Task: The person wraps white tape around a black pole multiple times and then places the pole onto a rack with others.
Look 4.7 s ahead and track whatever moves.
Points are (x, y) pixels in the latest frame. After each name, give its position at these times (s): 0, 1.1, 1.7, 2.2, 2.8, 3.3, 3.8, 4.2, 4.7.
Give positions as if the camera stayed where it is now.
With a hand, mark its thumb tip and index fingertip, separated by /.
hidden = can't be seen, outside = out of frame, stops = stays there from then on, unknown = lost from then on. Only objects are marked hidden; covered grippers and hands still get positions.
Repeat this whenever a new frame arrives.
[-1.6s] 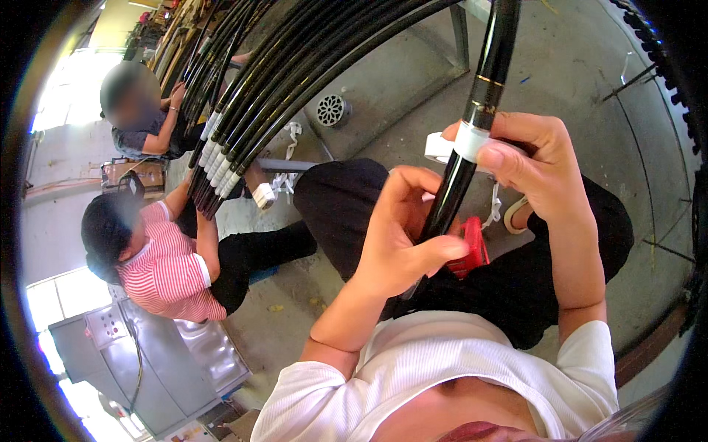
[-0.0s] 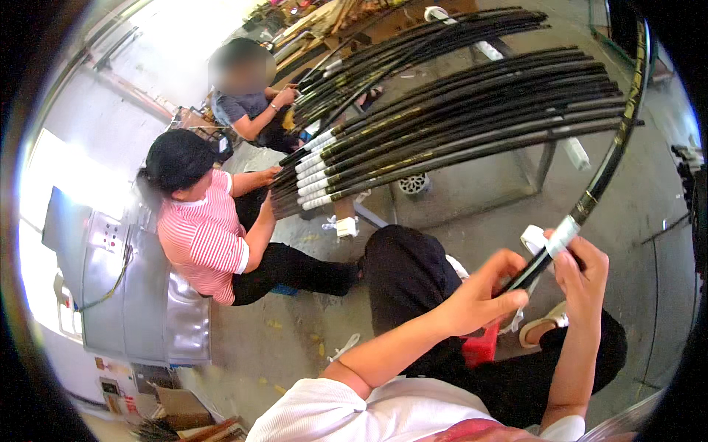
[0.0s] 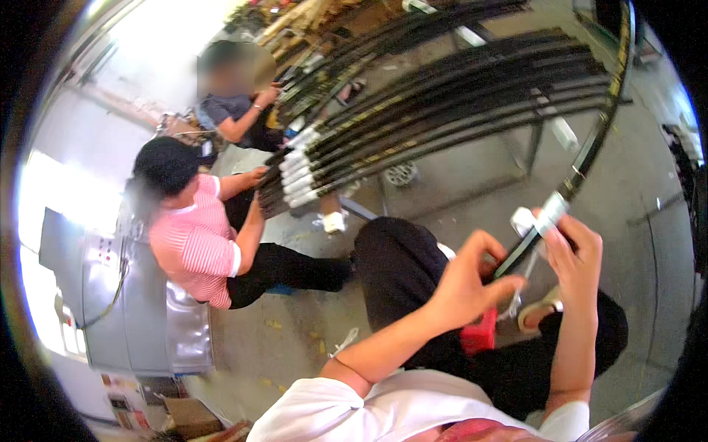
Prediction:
black pole with gold markings: (586, 160) (566, 193) (563, 189) (569, 197) (556, 197) (559, 210) (539, 184) (557, 197) (575, 172)
white tape roll: (523, 222) (521, 223) (519, 225) (522, 227) (514, 233) (515, 246) (526, 244) (505, 233) (546, 247)
left hand: (517, 277)/(513, 265) (513, 276)/(504, 259) (513, 273)/(510, 261) (512, 281)/(507, 260) (517, 281)/(505, 250) (496, 265)/(522, 279) (491, 265)/(494, 258) (513, 275)/(512, 267) (510, 254)/(531, 263)
right hand: (544, 229)/(537, 214) (540, 237)/(533, 218) (538, 236)/(533, 218) (540, 242)/(538, 224) (530, 248)/(529, 227) (520, 266)/(513, 239) (536, 230)/(537, 230) (533, 241)/(507, 240) (516, 241)/(510, 241)

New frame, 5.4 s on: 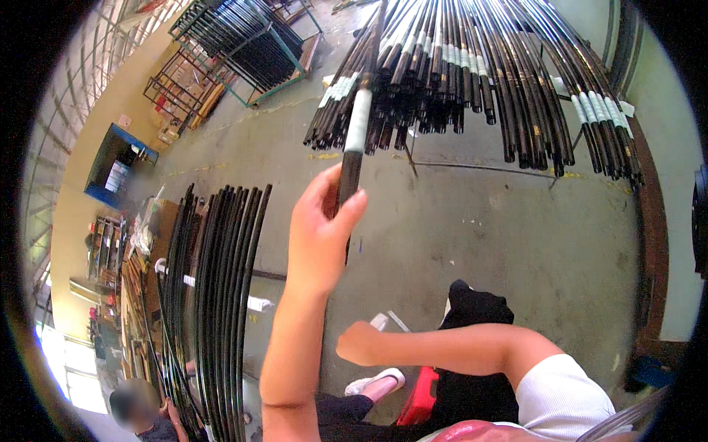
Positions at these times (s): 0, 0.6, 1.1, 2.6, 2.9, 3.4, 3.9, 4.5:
black pole with gold markings: (365, 88) (411, 24) (428, 32) hidden hidden hidden hidden hidden
black pole with gold markings: hidden hidden hidden (287, 205) (221, 269) (238, 331) (234, 364) (252, 368)
white tape roll: (377, 324) (371, 313) (370, 318) (305, 325) (293, 362) (303, 377) (264, 394) (241, 386)
left hand: (364, 194)/(356, 171) (420, 57)/(410, 48) (475, 82)/(467, 75) (355, 372)/(346, 362) (356, 407)/(321, 397) unknown
right hand: (356, 352)/(356, 350) (345, 341)/(345, 339) (342, 344)/(344, 342) (298, 306)/(287, 311) (299, 359)/(303, 356) (302, 376)/(308, 375) (269, 398)/(272, 394) (239, 388)/(260, 393)

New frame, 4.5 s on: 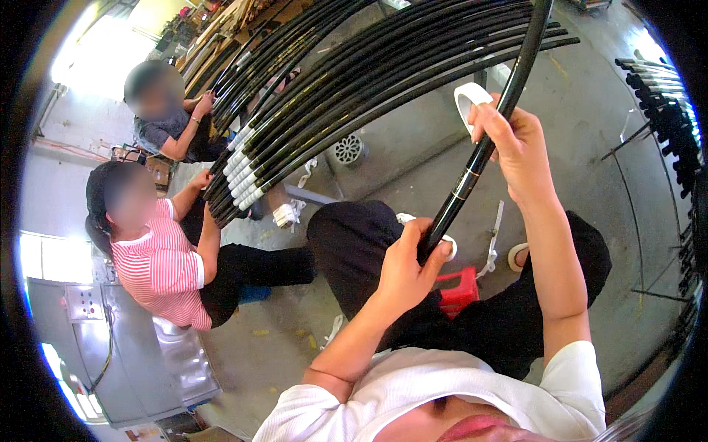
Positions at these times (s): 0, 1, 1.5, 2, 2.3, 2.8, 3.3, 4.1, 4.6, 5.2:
black pole with gold markings: (503, 110) (629, 95) (625, 65) (641, 70) (656, 87) (657, 91) (635, 80) (627, 72) (644, 84) (652, 97)
white tape roll: (473, 108) (571, 57) (561, 64) (578, 66) (590, 75) (597, 81) (571, 80) (571, 89) (584, 88) (592, 89)
left hand: (446, 243)/(430, 223) (371, 354)/(370, 350) (363, 351)/(361, 345) (363, 348)/(362, 343) (363, 347)/(361, 342) (361, 344)/(359, 339) (364, 345)/(361, 340) (366, 362)/(365, 354) (359, 354)/(358, 346) (359, 332)/(356, 325)
right hand: (479, 107)/(476, 137) (616, 77)/(603, 94) (597, 80)/(595, 117) (609, 93)/(607, 127) (623, 103)/(618, 137) (622, 105)/(617, 145) (593, 112)/(596, 132) (589, 115)/(588, 140) (610, 118)/(605, 147) (618, 120)/(612, 151)

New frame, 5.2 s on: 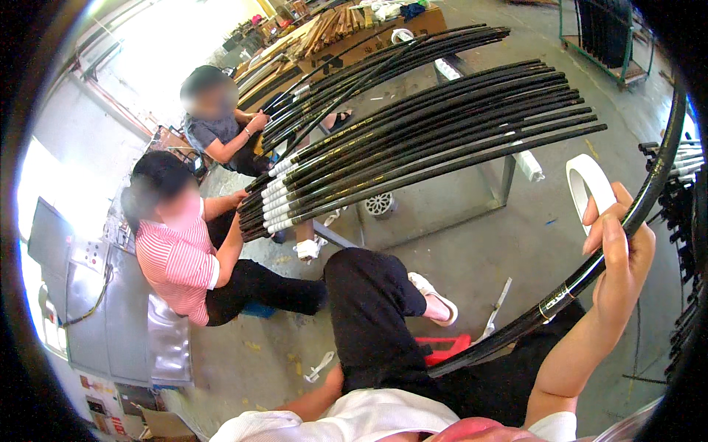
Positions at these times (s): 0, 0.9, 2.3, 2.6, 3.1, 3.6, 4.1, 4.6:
black pole with gold markings: (647, 199) (603, 251) (534, 237) (479, 219) (427, 195) (447, 194) (478, 167) (481, 201)
white tape roll: (591, 193) (584, 193) (523, 185) (501, 218) (478, 255) (473, 263) (491, 248) (471, 262)
left hand: (346, 371)/(346, 364) (359, 277)/(328, 259) (452, 328)/(477, 289) (455, 308)/(460, 281) (471, 282)/(454, 241) (469, 276)/(455, 264) (454, 278)/(438, 224) (459, 298)/(443, 242)
right hand: (607, 223)/(598, 249) (611, 213)/(598, 225) (524, 199)/(527, 204) (510, 218)/(496, 187) (488, 280)/(493, 221) (482, 294)/(477, 260) (501, 264)/(501, 265) (473, 274)/(477, 272)

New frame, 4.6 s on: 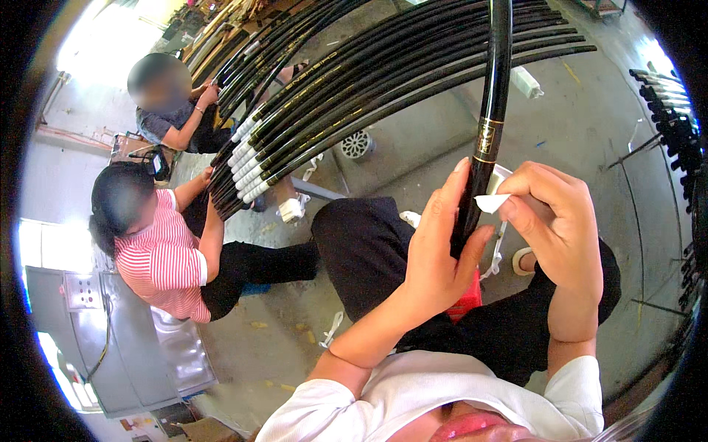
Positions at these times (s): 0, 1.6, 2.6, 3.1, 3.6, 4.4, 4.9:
black pole with gold markings: (492, 116) (522, 152) (527, 151) (532, 149) (519, 141) (504, 162) (518, 58)
white tape roll: (500, 188) (511, 199) (512, 204) (515, 204) (552, 207) (569, 208) (546, 210)
left hand: (484, 233)/(456, 169) (501, 244)/(492, 188) (502, 256)/(492, 198) (497, 253)/(487, 197) (497, 252)/(470, 208) (490, 248)/(488, 232) (484, 239)/(495, 216)
right hand: (506, 203)/(509, 200) (520, 197)/(534, 217) (527, 206)/(545, 220) (528, 209)/(538, 222) (537, 203)/(537, 199) (556, 203)/(567, 207) (543, 195)/(556, 200)

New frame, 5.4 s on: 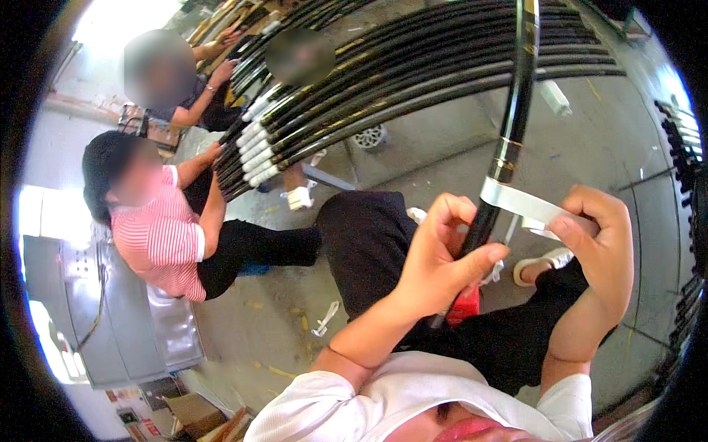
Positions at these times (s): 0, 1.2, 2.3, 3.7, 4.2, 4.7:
black pole with gold markings: (512, 133) (523, 158) (598, 78) (582, 117) (612, 93) (580, 109)
white tape roll: (559, 224) (554, 231) (521, 190) (521, 187) (528, 175) (519, 181)
left hand: (500, 251)/(472, 223) (504, 268)/(493, 239) (515, 239)/(506, 223) (512, 239)/(516, 226) (515, 237)/(515, 216) (515, 237)/(519, 222)
right hand: (548, 221)/(565, 228) (543, 225)/(557, 237) (541, 189)/(532, 177) (548, 192)/(528, 171) stops

